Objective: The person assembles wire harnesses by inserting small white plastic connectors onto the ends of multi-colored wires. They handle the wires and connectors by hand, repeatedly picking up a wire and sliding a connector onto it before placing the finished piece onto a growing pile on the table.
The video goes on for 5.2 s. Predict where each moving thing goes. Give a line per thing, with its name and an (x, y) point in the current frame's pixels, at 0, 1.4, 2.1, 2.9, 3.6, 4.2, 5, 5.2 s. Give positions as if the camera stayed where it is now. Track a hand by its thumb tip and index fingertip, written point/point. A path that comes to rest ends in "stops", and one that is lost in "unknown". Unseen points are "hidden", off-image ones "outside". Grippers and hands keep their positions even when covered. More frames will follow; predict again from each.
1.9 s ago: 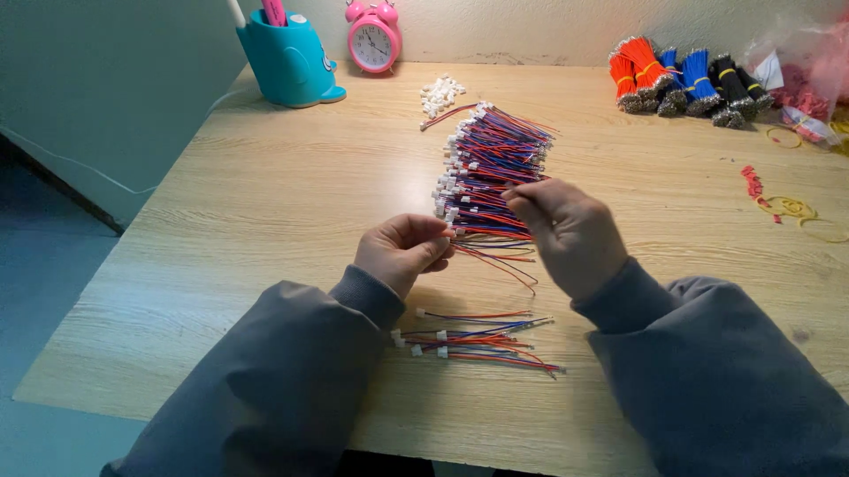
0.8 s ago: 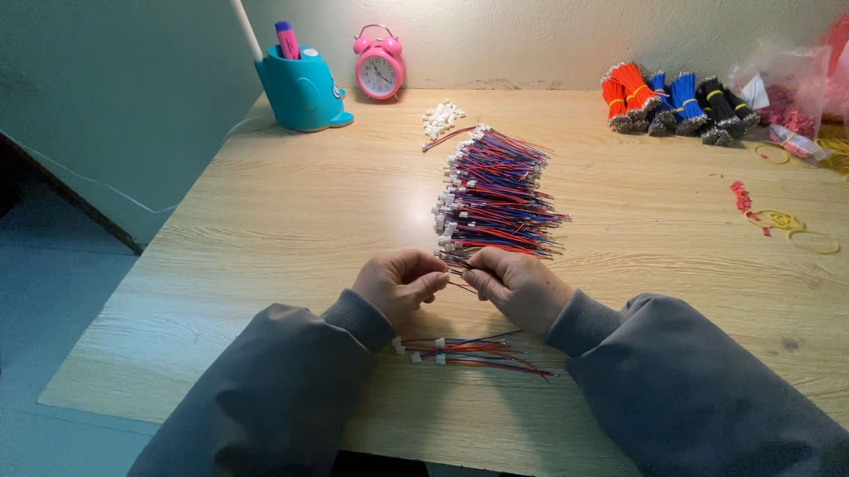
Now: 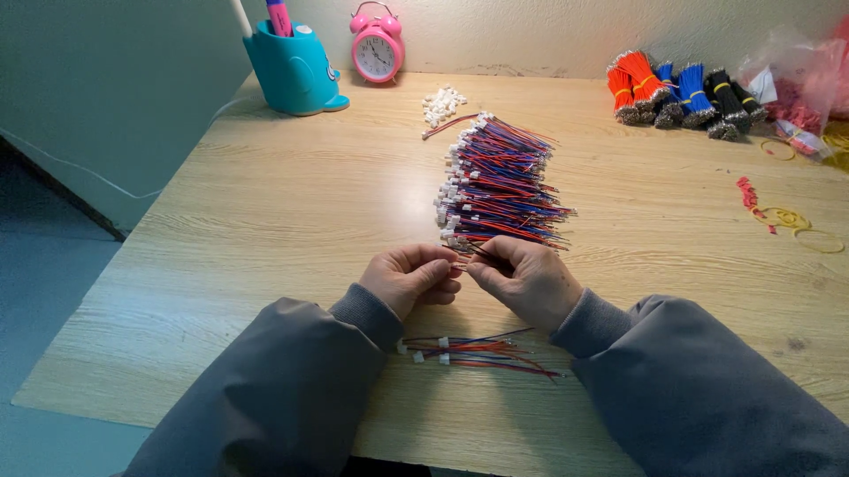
small bunch of black wires: (486, 256) (481, 255) (490, 224) (487, 250) (487, 259) (494, 256) stops
wire harness with white connector: (463, 268) (463, 267) (484, 265) (459, 267) (459, 267) (459, 267) hidden hidden
wire harness with white connector: hidden hidden (497, 367) (497, 367) (503, 368) (504, 340) (471, 270) (470, 269)
left hand: (448, 263)/(454, 257) (448, 261)/(453, 257) (447, 248)/(448, 241) (456, 341)/(452, 338) (462, 374)/(456, 355) (452, 320)/(453, 310) (450, 266)/(451, 248) (450, 266)/(451, 248)
right hand: (472, 269)/(469, 268) (469, 270)/(468, 270) (499, 222)/(495, 222) (481, 262)/(479, 261) (480, 271)/(475, 270) stops

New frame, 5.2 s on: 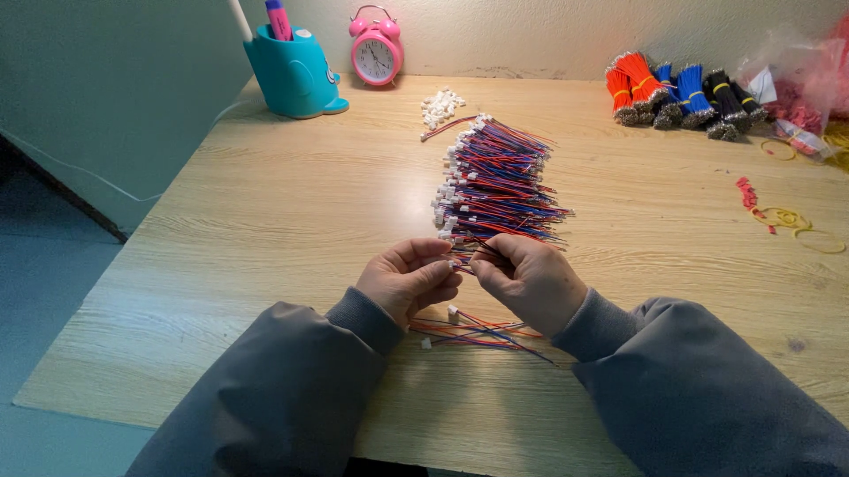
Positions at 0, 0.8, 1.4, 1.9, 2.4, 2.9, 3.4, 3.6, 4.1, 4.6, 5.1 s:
small bunch of black wires: (488, 252) (488, 252) (486, 254) (484, 254) (480, 257) (480, 256) (479, 256) (478, 254) (476, 258) (475, 236) (495, 228)
left hand: (447, 266)/(447, 248) (444, 262)/(446, 250) (445, 263)/(444, 250) (444, 263)/(446, 251) (446, 263)/(445, 250) (443, 262)/(444, 250) (442, 263)/(443, 249) (443, 263)/(445, 250) (449, 264)/(451, 251) (450, 250)/(448, 237) (457, 303)/(463, 285)
right hand: (477, 265)/(475, 268) (475, 262)/(473, 265) (477, 261)/(472, 268) (473, 263)/(475, 270) (473, 264)/(473, 272) (474, 268)/(475, 274) (472, 269)/(471, 273) (474, 264)/(475, 271) (470, 263)/(469, 267) (482, 233)/(477, 238) (495, 230)/(491, 237)

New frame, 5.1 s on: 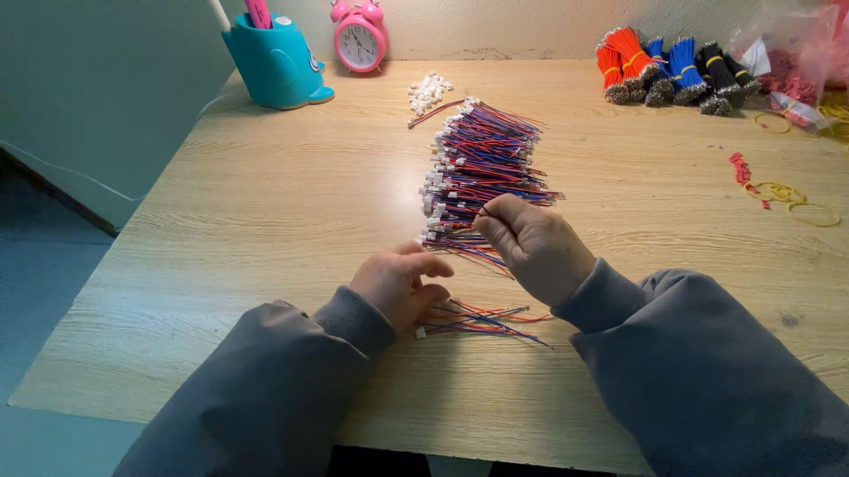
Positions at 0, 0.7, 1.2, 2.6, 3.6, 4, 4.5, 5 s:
small bunch of black wires: (480, 213) (471, 240) (469, 243) (472, 243) (476, 243) (474, 244) (469, 242) (464, 228)
wire harness with white connector: hidden (476, 306) (452, 257) (451, 259) (453, 258) (451, 259) (450, 257) (471, 258)
left hand: (446, 291)/(451, 273) (453, 302)/(451, 287) (449, 257)/(450, 252) (437, 256)/(442, 248) stops
right hand: (480, 215)/(477, 223) (466, 248)/(465, 254) (458, 258)/(459, 261) (464, 261)/(465, 265) (463, 261)/(462, 262) (463, 261)/(461, 264) (460, 260)/(460, 267) (472, 227)/(469, 231)

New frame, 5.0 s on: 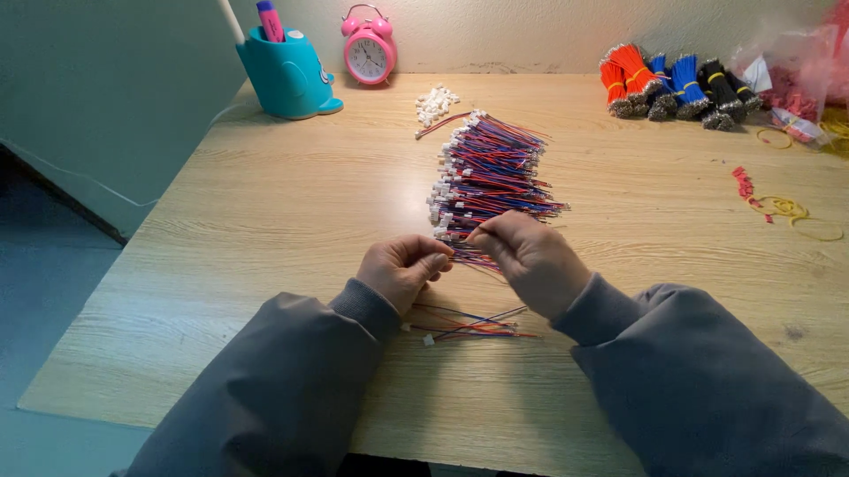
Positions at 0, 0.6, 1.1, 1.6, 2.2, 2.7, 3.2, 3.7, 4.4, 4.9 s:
small bunch of black wires: (471, 237) (465, 250) (455, 265) (456, 267) (456, 260) (461, 251) (473, 252) (472, 250) (466, 256) (473, 227)
wire harness with white connector: (478, 266) (455, 273) (455, 273) hidden hidden hidden hidden hidden hidden hidden
wire harness with white connector: (470, 315) (470, 315) (463, 303) (459, 287) (469, 289) (473, 290) (461, 278) (460, 273) (454, 269) (472, 269)
left hand: (446, 258)/(450, 251) (403, 301)/(406, 283) (426, 289)/(428, 281) (442, 269)/(440, 263) (442, 264)/(441, 261) (442, 265)/(443, 259) (437, 265)/(444, 255) (436, 262)/(440, 251) (439, 263)/(443, 252) (441, 260)/(439, 246)
right hand: (479, 236)/(476, 240) (471, 251)/(465, 258) (463, 268)/(459, 277) (462, 269)/(458, 283) (461, 261)/(455, 273) (463, 257)/(457, 265) (462, 264)/(458, 264) (462, 264)/(459, 263) (455, 265)/(453, 267) (478, 230)/(475, 228)

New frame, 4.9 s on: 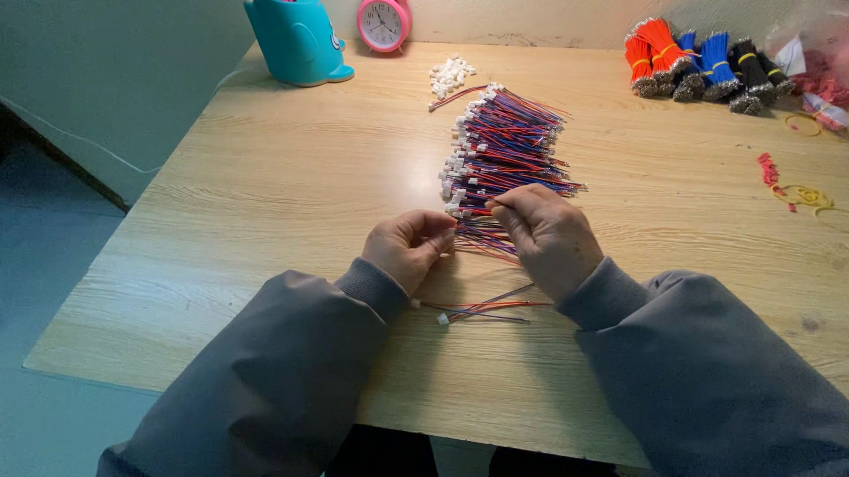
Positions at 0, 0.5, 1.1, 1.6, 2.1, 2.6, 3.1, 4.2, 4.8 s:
small bunch of black wires: (490, 203) (491, 213) (469, 239) (482, 236) (483, 235) (482, 239) (478, 242) (485, 239) (473, 243)
wire harness with white connector: (470, 309) (474, 310) (470, 261) (470, 246) (471, 244) (470, 247) (468, 248) (476, 251) hidden
wire harness with white connector: (488, 305) (488, 305) (488, 305) (488, 305) (488, 305) (488, 305) (488, 305) (495, 308) (470, 252)
left hand: (453, 236)/(451, 222) (427, 308)/(432, 289) (441, 250)/(444, 247) (450, 231)/(453, 231) (450, 235)/(456, 234) (450, 238)/(456, 236) (457, 239)/(461, 237) (443, 305)/(440, 296) (445, 253)/(450, 243)
right hand: (495, 205)/(491, 204) (490, 220)/(489, 221) (470, 239)/(465, 245) (480, 237)/(477, 238) (482, 237)/(478, 240) (481, 243)/(475, 245) (475, 244)/(473, 246) (482, 243)/(481, 241) (483, 245)/(479, 246)

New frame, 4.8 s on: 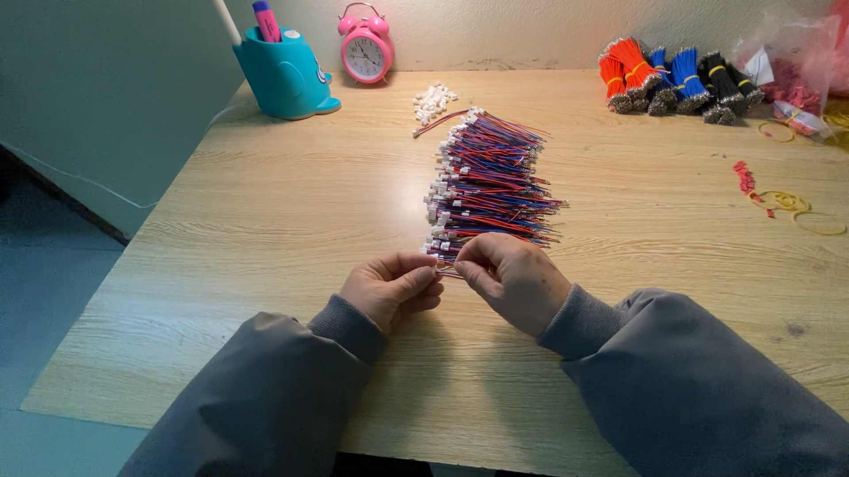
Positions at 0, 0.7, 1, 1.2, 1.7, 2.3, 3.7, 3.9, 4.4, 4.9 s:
large pile of wire harnesses: (488, 182) (488, 182) (488, 182) (488, 182) (488, 182) (488, 182) (489, 200) (492, 193) (490, 198) (478, 205)
left hand: (430, 274)/(435, 264) (432, 274)/(433, 257) (431, 272)/(432, 258) (432, 272)/(432, 257) (433, 273)/(432, 258) (433, 272)/(432, 257) (498, 291)/(493, 212) (494, 262)/(479, 214) (491, 264)/(436, 177) (435, 188)/(395, 146)
right hand: (463, 265)/(460, 266) (459, 273)/(457, 277) (459, 272)/(456, 275) (459, 273)/(457, 275) (461, 275)/(453, 276) (460, 276)/(455, 272) (492, 170)/(498, 146) (489, 143)/(502, 125) (480, 143)/(490, 130) (498, 170)/(502, 140)

